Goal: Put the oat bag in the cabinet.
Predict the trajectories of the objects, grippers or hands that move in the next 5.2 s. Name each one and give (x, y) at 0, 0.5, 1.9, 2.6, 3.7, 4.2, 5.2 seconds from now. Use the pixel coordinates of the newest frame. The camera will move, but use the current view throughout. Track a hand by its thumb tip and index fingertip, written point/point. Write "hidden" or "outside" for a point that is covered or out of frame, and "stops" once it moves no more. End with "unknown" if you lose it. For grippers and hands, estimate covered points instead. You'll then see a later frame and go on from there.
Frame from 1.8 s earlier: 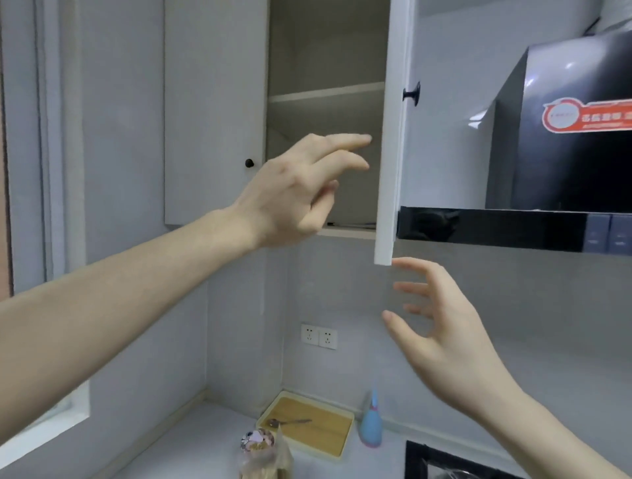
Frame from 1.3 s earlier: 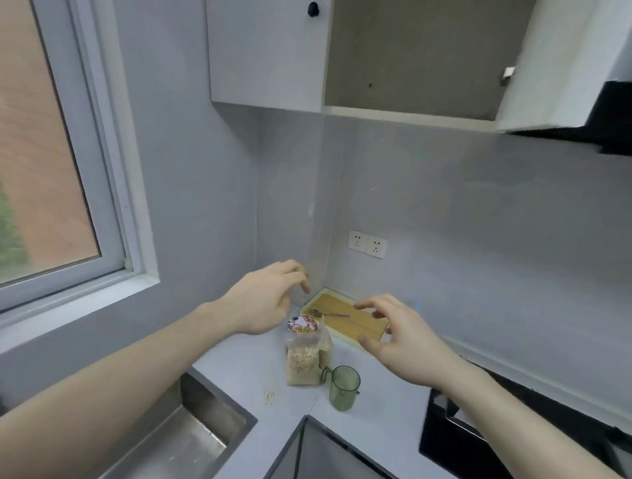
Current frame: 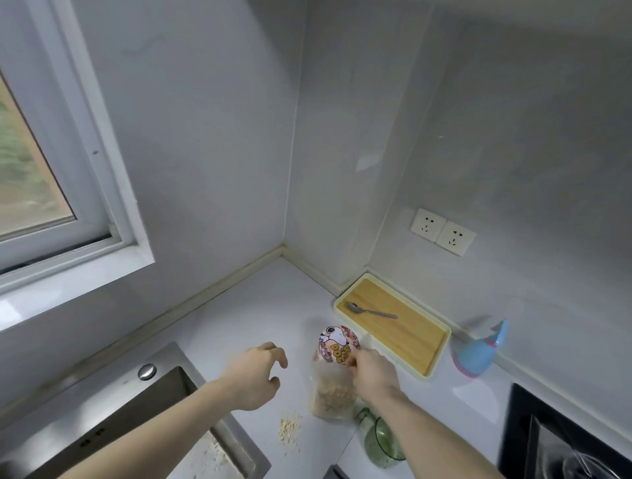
clear zip bag of oats: (333, 393) (354, 311) outside outside outside stops
left hand: (274, 374)/(286, 364) (302, 288)/(319, 272) outside outside outside (338, 310)/(349, 274) (317, 376)/(332, 350)
right hand: (360, 366)/(348, 365) (380, 271)/(379, 276) outside outside outside (408, 301)/(406, 281) (395, 362)/(385, 362)

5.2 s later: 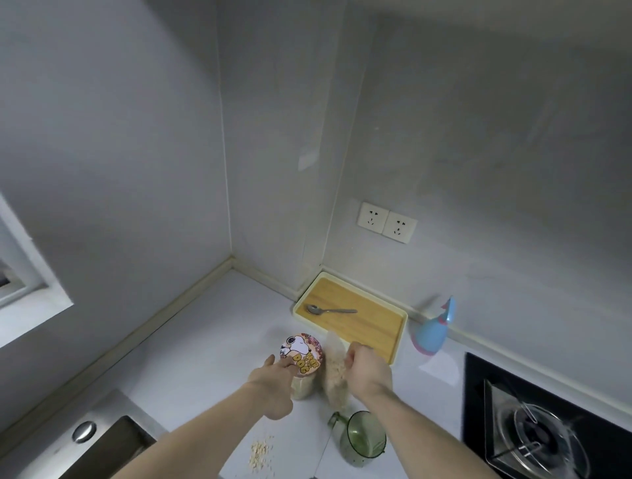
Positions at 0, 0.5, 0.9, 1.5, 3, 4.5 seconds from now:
clear zip bag of oats: (335, 373) (354, 329) (399, 236) outside outside outside
left hand: (281, 394)/(295, 361) (295, 310)/(312, 269) (320, 176)/(334, 126) outside outside (303, 271)/(327, 220)
right hand: (358, 362)/(349, 364) (378, 287)/(374, 292) (432, 150)/(432, 164) outside outside (387, 241)/(384, 212)

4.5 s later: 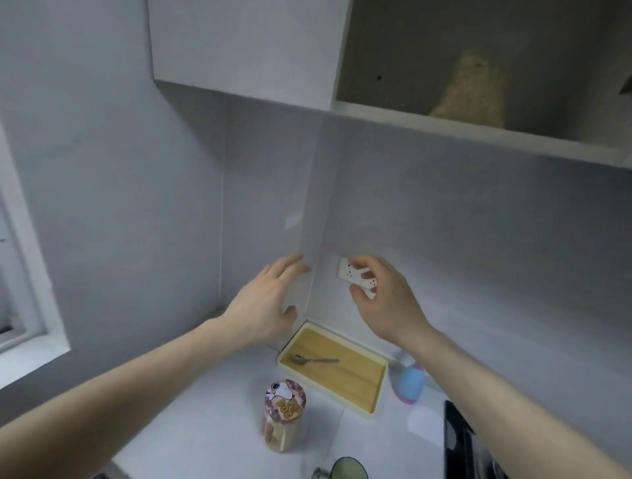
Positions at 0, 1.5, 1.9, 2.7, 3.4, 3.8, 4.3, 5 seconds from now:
oat jar with cartoon lid: (282, 415) (288, 398) (295, 318) outside (438, 0) (429, 42) (427, 57) (422, 58)
left hand: (289, 309)/(308, 268) (295, 413)/(288, 355) (315, 330)/(301, 248) outside outside (481, 7)/outside (455, 34)/outside (406, 89)/(415, 20)
right hand: (354, 284)/(351, 261) (341, 383)/(336, 357) (369, 279)/(355, 250) (479, 84)/(485, 21) (500, 96)/(504, 47) (482, 109)/(481, 99) (481, 106)/(475, 98) (478, 105)/(472, 96)

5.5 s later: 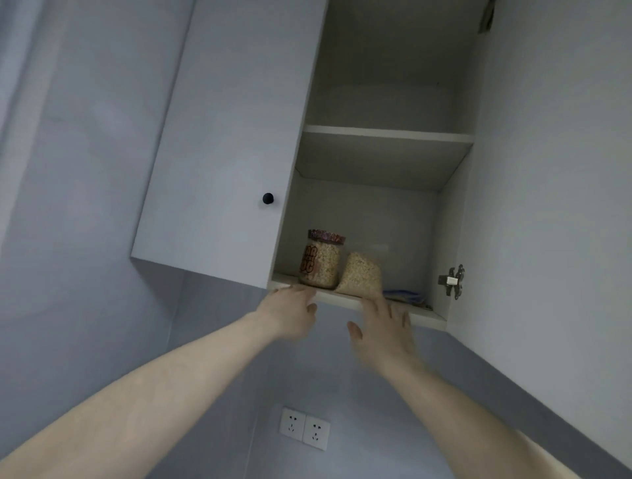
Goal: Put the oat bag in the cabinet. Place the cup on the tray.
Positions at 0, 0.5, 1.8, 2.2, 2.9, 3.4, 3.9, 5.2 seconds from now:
white cabinet door with black knob: (553, 207) (553, 207) (488, 139) (403, 148) (382, 190) (392, 189) (420, 222) hidden
left hand: (311, 303)/(312, 290) (407, 383)/(393, 339) (451, 373)/(447, 233) (274, 298)/(284, 224) (269, 300)/(267, 258) (278, 324)/(288, 281) (285, 430)/(300, 363) unknown
right hand: (352, 320)/(363, 302) outside/(430, 442) (599, 429)/(599, 338) (431, 344)/(433, 281) (393, 363)/(397, 302) (390, 362)/(394, 305) (379, 429)/(369, 362) unknown

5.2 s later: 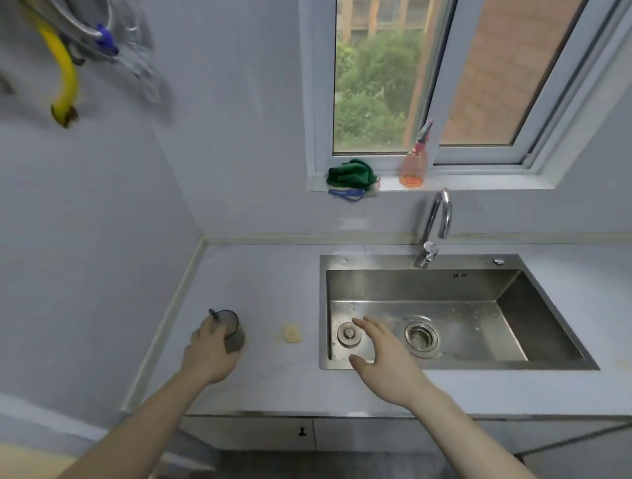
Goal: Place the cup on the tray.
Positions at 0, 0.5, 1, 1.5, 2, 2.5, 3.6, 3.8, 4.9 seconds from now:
gray ribbed transparent cup: (228, 331) (236, 332) (416, 325) (592, 364) outside outside outside stops
left hand: (237, 347)/(226, 328) (237, 342)/(234, 340) (415, 343)/(412, 342) (598, 385)/(599, 384) outside outside outside outside unknown
right hand: (354, 356)/(354, 319) (382, 369)/(386, 336) (551, 419)/(550, 381) outside outside outside outside outside unknown

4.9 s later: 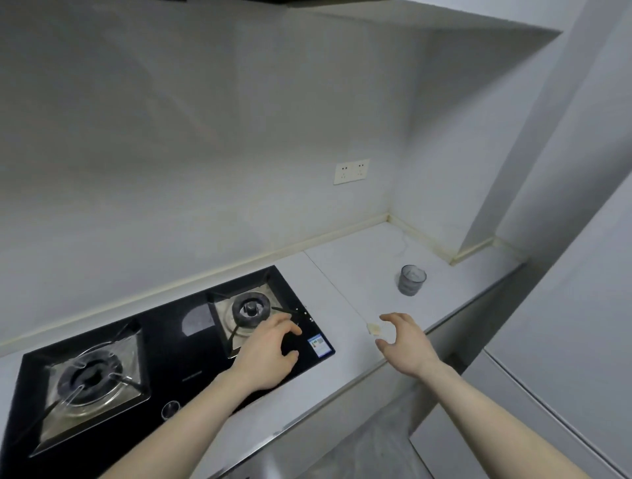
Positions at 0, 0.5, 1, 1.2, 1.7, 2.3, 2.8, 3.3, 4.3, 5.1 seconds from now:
dark gray textured cup: (411, 281) (411, 281) (412, 276) (410, 277) (333, 296) outside outside outside outside outside
left hand: (297, 349)/(301, 329) (324, 310)/(324, 295) (333, 321)/(327, 307) (330, 329)/(321, 314) (285, 397)/(273, 377) outside outside outside outside outside
right hand: (379, 341)/(382, 319) (413, 301)/(416, 285) (414, 295)/(413, 279) (410, 283)/(407, 280) (343, 305)/(340, 303) outside outside outside outside outside

